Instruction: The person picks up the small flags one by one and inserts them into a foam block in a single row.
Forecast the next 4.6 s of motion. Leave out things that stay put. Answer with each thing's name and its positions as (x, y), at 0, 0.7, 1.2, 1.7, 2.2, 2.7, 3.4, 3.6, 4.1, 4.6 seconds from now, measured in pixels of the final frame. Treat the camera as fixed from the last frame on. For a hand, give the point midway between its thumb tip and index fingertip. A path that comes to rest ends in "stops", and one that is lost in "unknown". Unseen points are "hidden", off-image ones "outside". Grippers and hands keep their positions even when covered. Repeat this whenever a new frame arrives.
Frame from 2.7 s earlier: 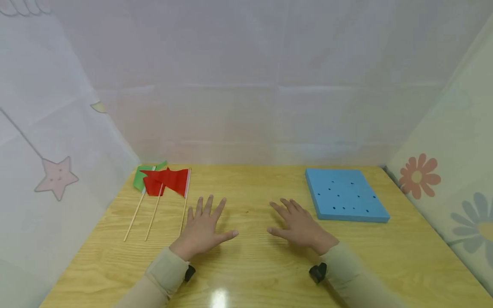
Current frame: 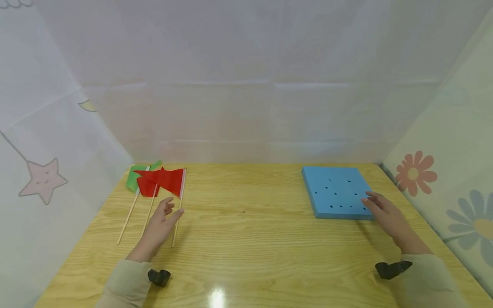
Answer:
blue foam block with holes: (342, 192) (342, 192) (342, 192) (342, 192) (342, 191) (342, 191) (326, 192) (321, 192) (304, 191) (282, 192)
small red flag on a stick: (178, 186) (178, 186) (178, 186) (178, 186) (179, 187) (180, 187) (181, 180) (179, 172) (171, 166) (166, 160)
left hand: (182, 205) (181, 208) (183, 213) (183, 223) (180, 217) (182, 222) (184, 217) (183, 212) (178, 204) (175, 202)
right hand: (371, 197) (394, 203) (389, 207) (388, 208) (383, 208) (383, 209) (361, 206) (355, 206) (337, 205) (313, 205)

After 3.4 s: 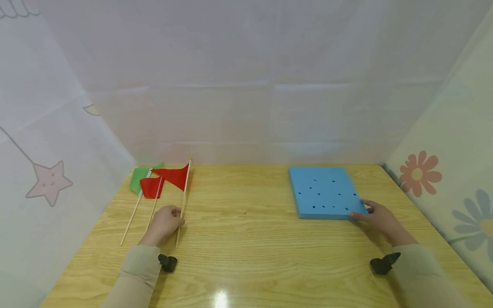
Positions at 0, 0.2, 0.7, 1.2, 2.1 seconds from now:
blue foam block with holes: (327, 192) (322, 192) (305, 192) (283, 193) (257, 192)
small red flag on a stick: (183, 181) (180, 174) (172, 168) (168, 162) (171, 146)
left hand: (185, 218) (185, 214) (180, 206) (177, 204) (187, 189)
right hand: (364, 207) (358, 207) (339, 206) (314, 206) (286, 207)

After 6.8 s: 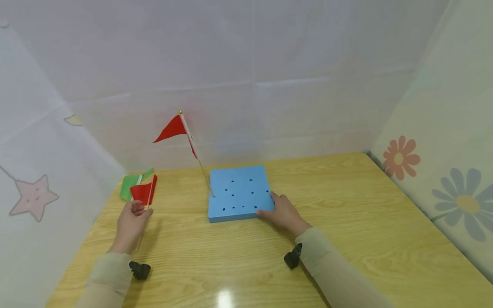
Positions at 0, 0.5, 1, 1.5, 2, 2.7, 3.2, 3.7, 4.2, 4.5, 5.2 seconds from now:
small red flag on a stick: (145, 192) (145, 192) (145, 192) (145, 192) (145, 192) (151, 192) (151, 185) (144, 182) (124, 173) (128, 164) (154, 149)
left hand: (150, 208) (141, 217) (141, 223) (145, 229) (146, 231) (144, 230) (142, 227) (148, 225) (148, 215) (156, 209) (179, 200)

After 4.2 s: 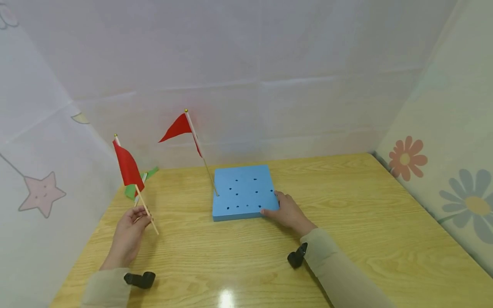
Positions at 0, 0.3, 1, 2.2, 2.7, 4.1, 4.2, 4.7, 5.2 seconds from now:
small red flag on a stick: (130, 170) (134, 162) (160, 147) (201, 141) (210, 137) (226, 140) (228, 140) (228, 143) (232, 150)
left hand: (152, 213) (161, 207) (184, 198) (213, 187) (219, 181) (237, 179) (237, 179) (238, 180) (239, 183)

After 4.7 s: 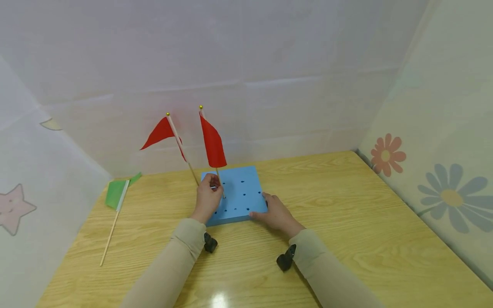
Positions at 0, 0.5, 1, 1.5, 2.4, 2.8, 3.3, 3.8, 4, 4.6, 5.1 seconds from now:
left hand: (225, 183) (226, 186) (226, 189) (225, 187) (205, 187) (193, 189) (167, 198) (142, 207) (135, 211) (113, 222) (109, 228)

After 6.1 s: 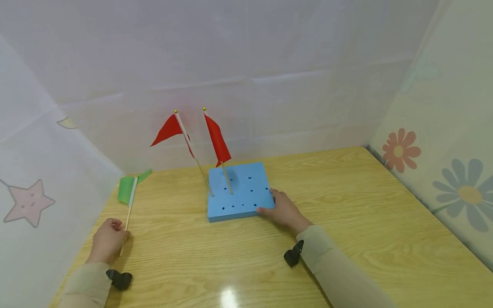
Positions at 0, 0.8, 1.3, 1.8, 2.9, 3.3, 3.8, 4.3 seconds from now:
small green flag on a stick: (128, 190) hidden hidden (133, 186) (139, 139) (159, 131) (181, 128) (204, 124)

